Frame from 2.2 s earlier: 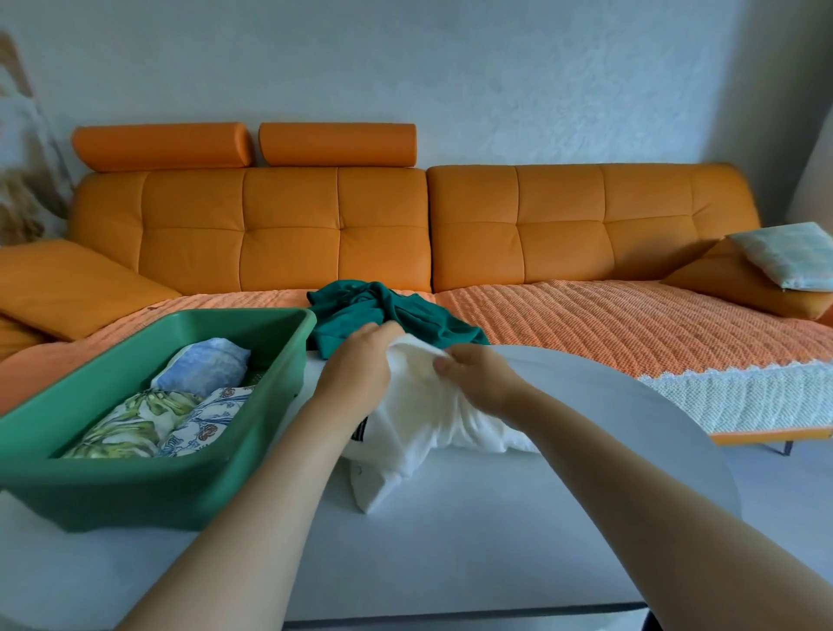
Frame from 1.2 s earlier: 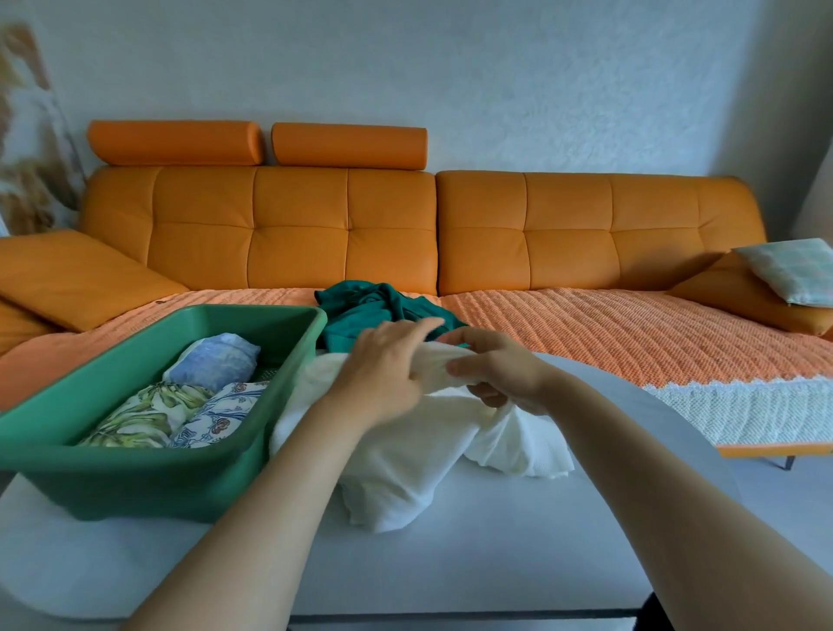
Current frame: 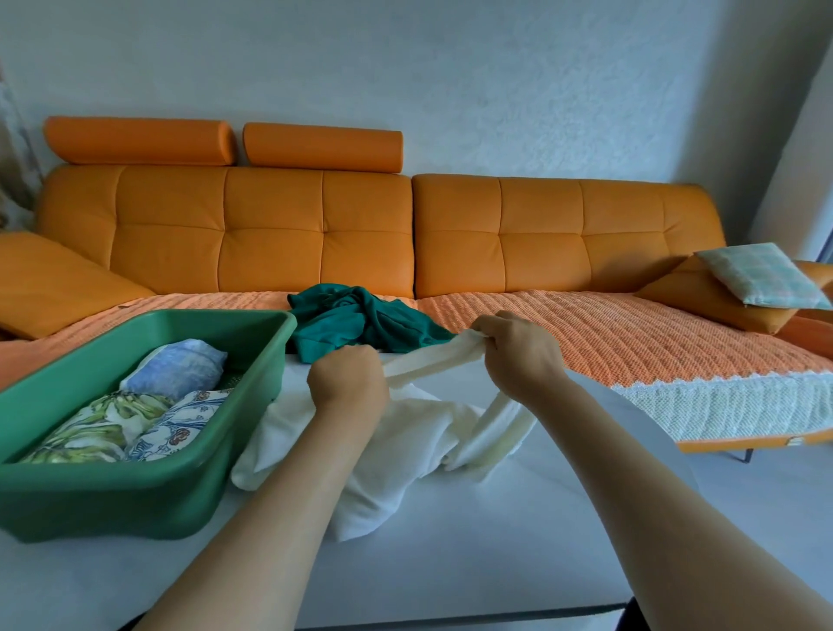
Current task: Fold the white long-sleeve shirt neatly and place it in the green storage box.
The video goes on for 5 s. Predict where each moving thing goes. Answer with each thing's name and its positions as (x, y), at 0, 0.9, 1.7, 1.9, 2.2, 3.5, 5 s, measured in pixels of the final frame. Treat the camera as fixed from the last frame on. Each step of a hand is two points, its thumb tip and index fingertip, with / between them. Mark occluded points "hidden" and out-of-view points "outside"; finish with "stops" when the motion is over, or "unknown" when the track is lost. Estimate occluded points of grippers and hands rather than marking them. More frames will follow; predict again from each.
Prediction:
white long-sleeve shirt: (401, 432) (413, 433) (454, 389) (449, 408) (442, 408) (399, 393) (405, 375)
left hand: (361, 372)/(362, 370) (343, 432)/(346, 372) (395, 393)/(377, 356) (404, 379)/(403, 365) (401, 348)/(407, 343) (358, 323)/(341, 279) (386, 367)/(396, 366)
right hand: (494, 331)/(471, 332) (478, 376)/(481, 356) (498, 333)/(491, 327) (473, 345)/(446, 308) (432, 385)/(429, 342) (410, 362)/(434, 289) (456, 425)/(450, 341)

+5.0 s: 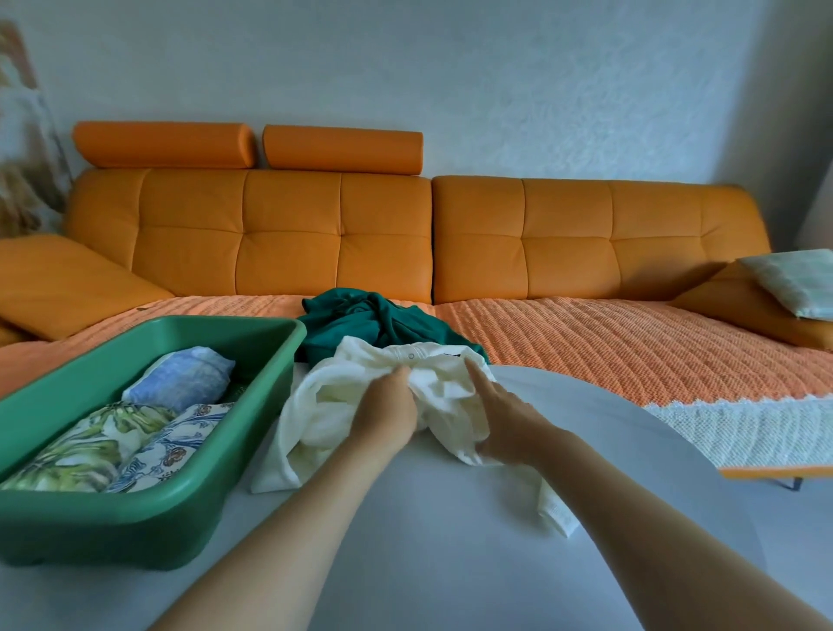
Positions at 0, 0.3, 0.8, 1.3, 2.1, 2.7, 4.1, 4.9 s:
white long-sleeve shirt: (419, 393) (415, 407) (393, 445) (378, 467) (392, 427) (412, 449) (422, 464) (419, 446)
left hand: (399, 383)/(410, 382) (340, 357)/(378, 335) (363, 424)/(401, 409) (388, 426)/(339, 454) (324, 369)/(353, 359) (422, 406)/(398, 364) (314, 436)/(362, 395) (368, 482)/(379, 488)
right hand: (474, 449)/(469, 356) (481, 375)/(475, 344) (406, 382)/(399, 371) (434, 496)/(439, 413) (504, 440)/(491, 411) (413, 421)/(429, 423) (482, 457)/(498, 434) (487, 533)/(470, 511)

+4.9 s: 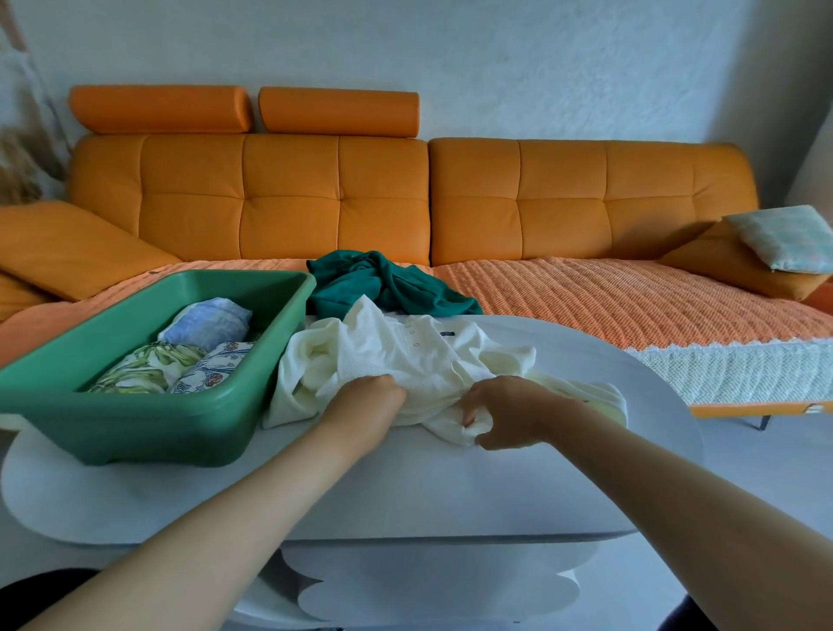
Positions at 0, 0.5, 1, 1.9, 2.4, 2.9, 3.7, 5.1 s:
white long-sleeve shirt: (419, 371) (423, 374) (412, 400) (429, 410) (435, 417) (490, 431) (496, 424) (465, 416)
left hand: (377, 399)/(386, 405) (340, 374)/(373, 388) (357, 437)/(381, 433) (421, 419)/(410, 412) (398, 400)/(402, 371) (439, 376)/(458, 370) (334, 294)/(344, 291) (419, 330)/(398, 335)
right hand: (476, 437)/(463, 422) (499, 402)/(467, 396) (482, 393)/(488, 395) (502, 392)/(483, 399) (486, 382)/(474, 383) (483, 369)/(514, 379) (444, 376)/(447, 331) (463, 347)/(457, 338)

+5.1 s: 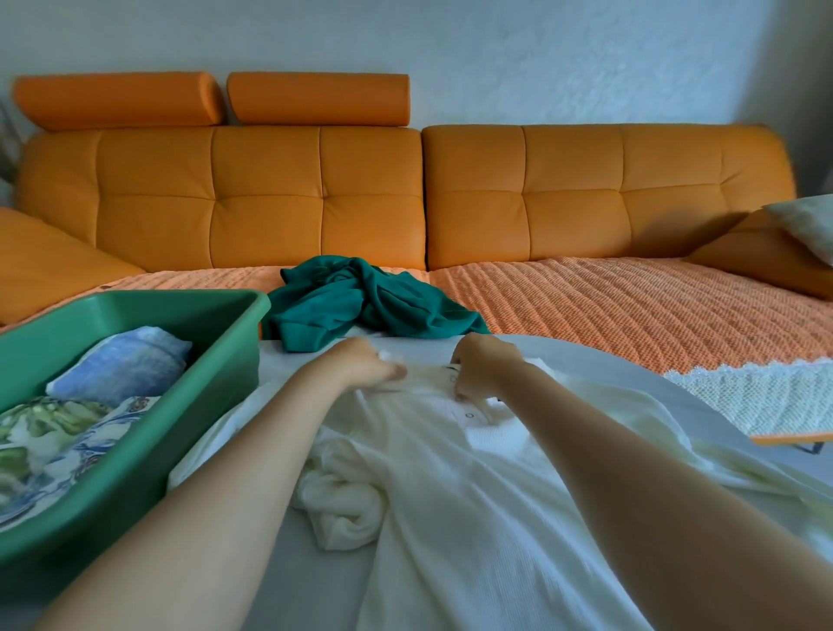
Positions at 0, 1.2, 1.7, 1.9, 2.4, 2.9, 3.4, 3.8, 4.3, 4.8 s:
white long-sleeve shirt: (469, 481) (482, 510) (485, 502) (484, 498) (460, 461) (473, 475) (459, 479) (460, 512) (426, 508) (394, 546)
left hand: (405, 366)/(379, 371) (375, 355)/(388, 331) (375, 371)/(425, 347) (370, 360)/(407, 355) (357, 303)/(390, 286) (317, 388)/(345, 374) (326, 377)/(352, 379) (374, 590)/(355, 534) (244, 469)/(287, 484) outside/(364, 557)
right hand: (465, 384)/(457, 371) (463, 369)/(472, 384) (495, 378)/(477, 349) (491, 383)/(506, 397) (465, 332)/(450, 279) (371, 459)/(377, 394) (391, 435)/(402, 374) (374, 496)/(400, 483) (414, 543)/(363, 474) (407, 537)/(406, 544)

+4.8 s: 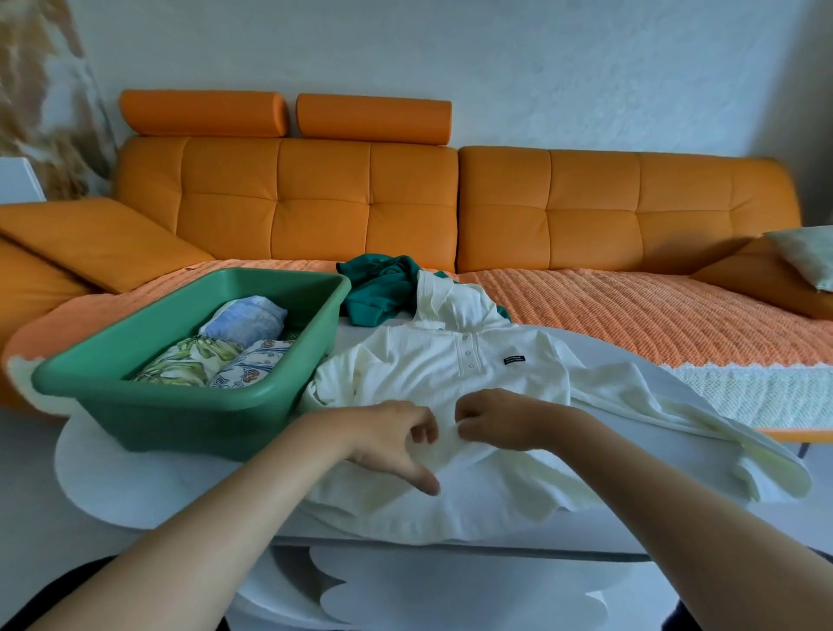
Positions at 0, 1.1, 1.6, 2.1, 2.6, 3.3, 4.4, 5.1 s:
white long-sleeve shirt: (456, 432) (493, 451) (480, 462) (466, 456) (455, 448) (473, 436) (473, 464) (480, 453)
left hand: (436, 487)/(435, 439) (498, 458)/(476, 422) (456, 412)/(442, 369) (419, 326)/(414, 325) (416, 339)/(418, 315) (423, 314)/(439, 303) (451, 347)/(451, 355) (486, 338)/(492, 318)
right hand: (462, 431)/(462, 434) (528, 445)/(527, 411) (494, 412)/(487, 378) (486, 329)/(471, 314) (452, 321)/(449, 319) (501, 324)/(492, 328) (490, 379)/(480, 372) (481, 355)/(477, 338)

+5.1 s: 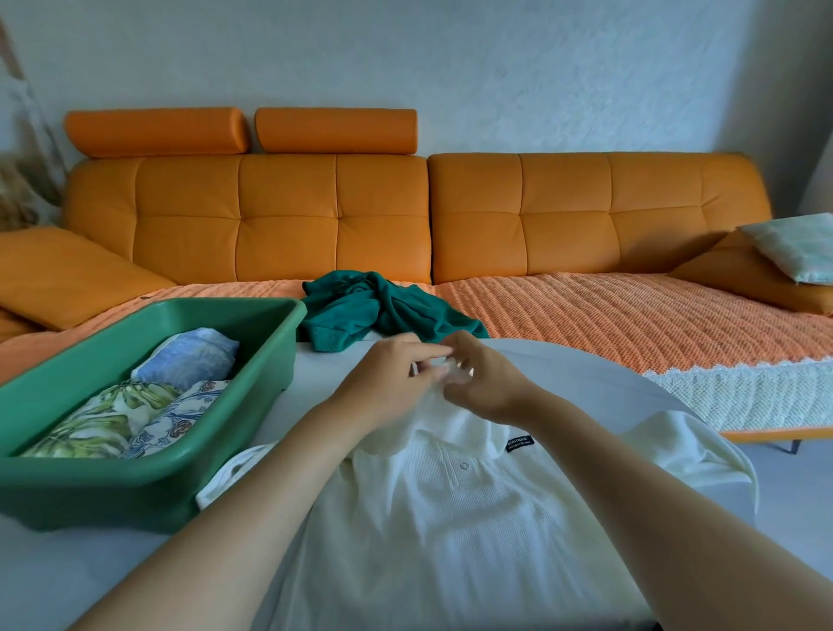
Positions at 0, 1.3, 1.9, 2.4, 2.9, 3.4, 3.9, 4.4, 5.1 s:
white long-sleeve shirt: (449, 501) (451, 498) (463, 513) (475, 526) (464, 523) (451, 498) (459, 511) (478, 503) (486, 472)
left hand: (449, 366)/(456, 342) (411, 382)/(408, 383) (392, 440)/(413, 449) (430, 453)/(442, 412) (396, 422)/(384, 396) (344, 366)/(359, 369) (453, 400)/(454, 373) (478, 433)/(456, 405) (481, 371)/(475, 354)
right hand: (446, 386)/(441, 366) (423, 371)/(451, 363) (484, 425)/(456, 417) (475, 432)/(468, 437) (508, 403)/(520, 404) (519, 359)/(525, 345) (508, 374)/(493, 364) (564, 380)/(564, 385) (539, 365)/(543, 382)

